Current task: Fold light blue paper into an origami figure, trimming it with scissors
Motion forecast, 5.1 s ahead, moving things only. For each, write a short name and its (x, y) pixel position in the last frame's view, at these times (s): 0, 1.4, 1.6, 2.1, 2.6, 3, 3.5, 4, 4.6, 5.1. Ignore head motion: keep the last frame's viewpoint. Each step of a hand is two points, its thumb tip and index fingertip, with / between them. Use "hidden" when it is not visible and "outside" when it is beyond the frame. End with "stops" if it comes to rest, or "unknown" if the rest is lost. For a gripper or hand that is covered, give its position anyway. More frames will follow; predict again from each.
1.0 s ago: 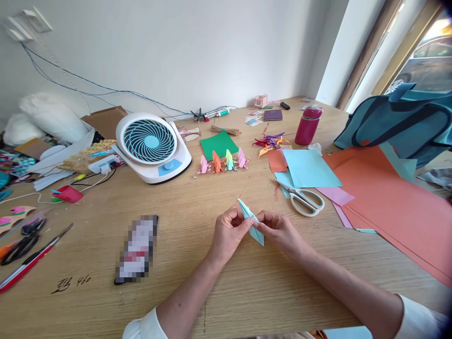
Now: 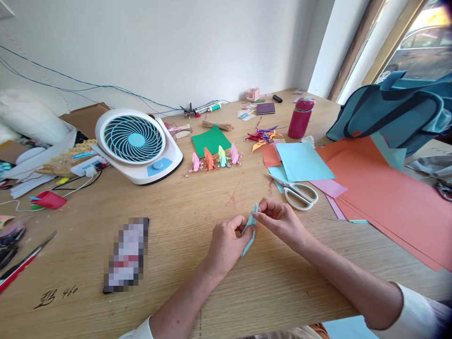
light blue folded origami paper: (250, 230) (252, 232) (252, 232) (256, 235) (244, 220) (245, 224) (246, 222) (248, 221) (247, 224) (246, 226)
left hand: (253, 227)/(248, 237) (255, 228)/(252, 237) (255, 228)/(251, 236) (259, 231)/(254, 240) (249, 216)/(244, 223) (251, 220)/(243, 227) (252, 219)/(245, 225) (251, 219)/(242, 229) (247, 220)/(236, 234) (244, 219)/(235, 237)
right hand: (252, 215)/(259, 218) (255, 214)/(264, 218) (255, 214)/(265, 217) (259, 205)/(264, 214) (245, 224)/(250, 231) (245, 226)/(254, 233) (245, 226)/(256, 233) (246, 224)/(256, 231) (246, 229)/(256, 234) (246, 232)/(256, 237)

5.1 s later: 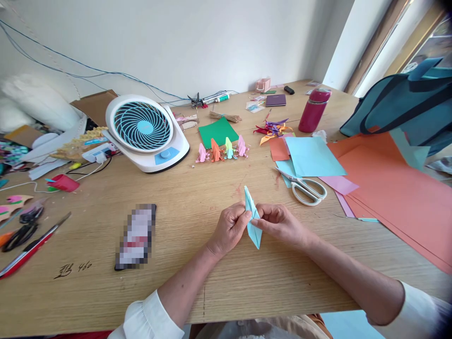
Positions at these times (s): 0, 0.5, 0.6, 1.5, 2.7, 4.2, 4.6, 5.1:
light blue folded origami paper: (252, 217) (249, 216) (249, 217) (250, 217) (256, 245) (261, 243) stops
left hand: (251, 209)/(240, 226) (256, 212)/(249, 217) (256, 211)/(250, 218) (253, 209)/(247, 216) (245, 258)/(256, 239) (255, 252)/(258, 254) (258, 248)/(257, 254) (260, 249)/(257, 255)
right hand: (252, 222)/(261, 228) (248, 222)/(259, 228) (247, 222)/(260, 228) (247, 221)/(257, 227) (259, 237)/(265, 245) (280, 253)/(279, 258) (280, 252)/(279, 257) (273, 252)/(270, 256)

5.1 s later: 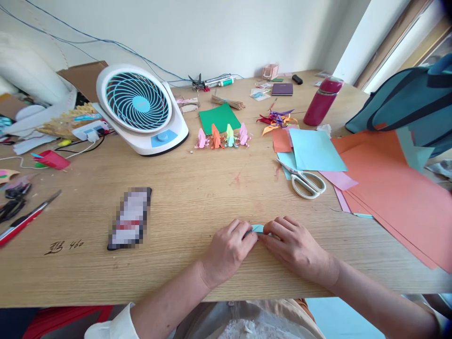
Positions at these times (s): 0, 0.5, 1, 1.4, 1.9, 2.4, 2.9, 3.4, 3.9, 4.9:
light blue folded origami paper: (256, 229) (256, 230) (258, 231) (259, 230) (254, 226) (255, 228) (254, 229) (260, 230) (257, 235) (261, 236)
left hand: (255, 238)/(251, 243) (253, 242)/(253, 242) (252, 248)/(255, 242) (255, 239)/(252, 243) (254, 236)/(253, 239) (253, 234)/(255, 237) (253, 234)/(256, 239) (253, 233)/(255, 238) (253, 240)/(257, 243) (258, 238)/(257, 242)
right hand: (268, 240)/(264, 244) (268, 245)/(264, 247) (282, 252)/(279, 255) (274, 241)/(270, 242) (266, 235)/(267, 241) (285, 240)/(283, 244) (281, 239)/(283, 248) (288, 246)/(285, 247) (283, 256)/(277, 252) (277, 244)/(280, 255)

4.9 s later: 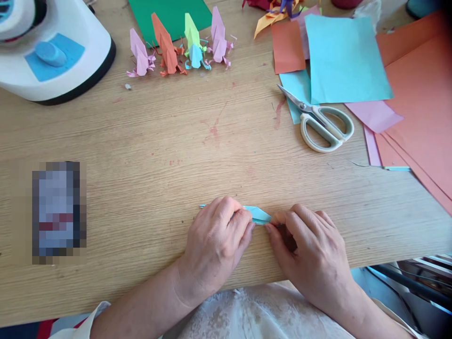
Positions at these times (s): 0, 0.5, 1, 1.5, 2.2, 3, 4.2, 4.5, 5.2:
left hand: (249, 220)/(247, 223) (244, 217)/(246, 223) (246, 217)/(253, 221) (246, 216)/(252, 222) (247, 216)/(253, 222) (247, 217)/(252, 221) (243, 218)/(254, 217) stops
right hand: (274, 223)/(278, 235) (276, 223)/(280, 233) (295, 247)/(277, 234) (288, 249)/(273, 228) (288, 247)/(272, 225) (292, 247)/(279, 226) (275, 247)/(259, 225) (286, 252)/(273, 229) (300, 246)/(283, 230)

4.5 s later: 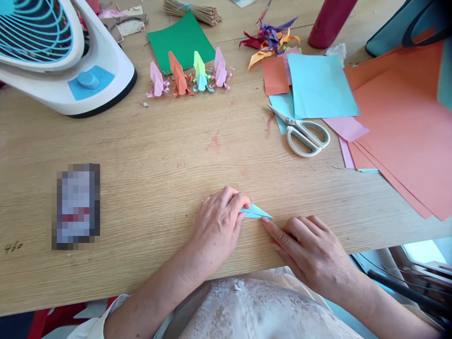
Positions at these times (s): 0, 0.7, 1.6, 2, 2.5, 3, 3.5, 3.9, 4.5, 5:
light blue folded origami paper: (251, 211) (252, 211) (244, 209) (257, 203) (261, 213) (261, 213) (271, 220) (271, 221) (265, 220) (261, 216)
left hand: (241, 213)/(249, 211) (240, 213)/(248, 211) (235, 208)/(249, 210) (239, 212)/(245, 217) (246, 223)/(253, 215) (248, 221)/(252, 214) (255, 222)/(256, 217) (257, 214)/(256, 222) (255, 215)/(253, 221) (255, 213)/(254, 214)
right hand: (276, 242)/(265, 222) (288, 237)/(273, 222) (264, 223)/(255, 224) (258, 209)/(249, 199) (264, 217)/(261, 207) (275, 214)/(264, 210) (275, 215)/(276, 213) (274, 224)/(272, 221) (276, 221)/(269, 224) (278, 227)/(264, 233)

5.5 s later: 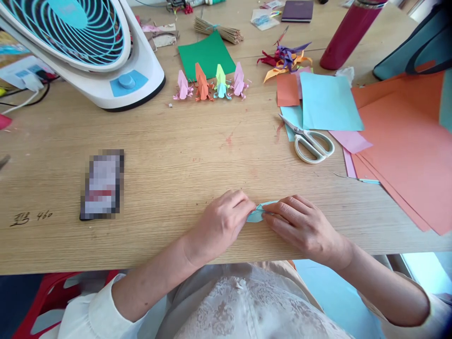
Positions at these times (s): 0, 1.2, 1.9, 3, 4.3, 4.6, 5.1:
left hand: (249, 211)/(254, 216) (237, 219)/(239, 224) (236, 219)/(238, 225) (234, 217)/(235, 224) (232, 217)/(235, 221) (232, 217)/(235, 222) (236, 217)/(235, 222)
right hand: (274, 221)/(267, 225) (264, 216)/(264, 221) (264, 215)/(263, 219) (261, 215)/(264, 217) (260, 213)/(259, 212) stops

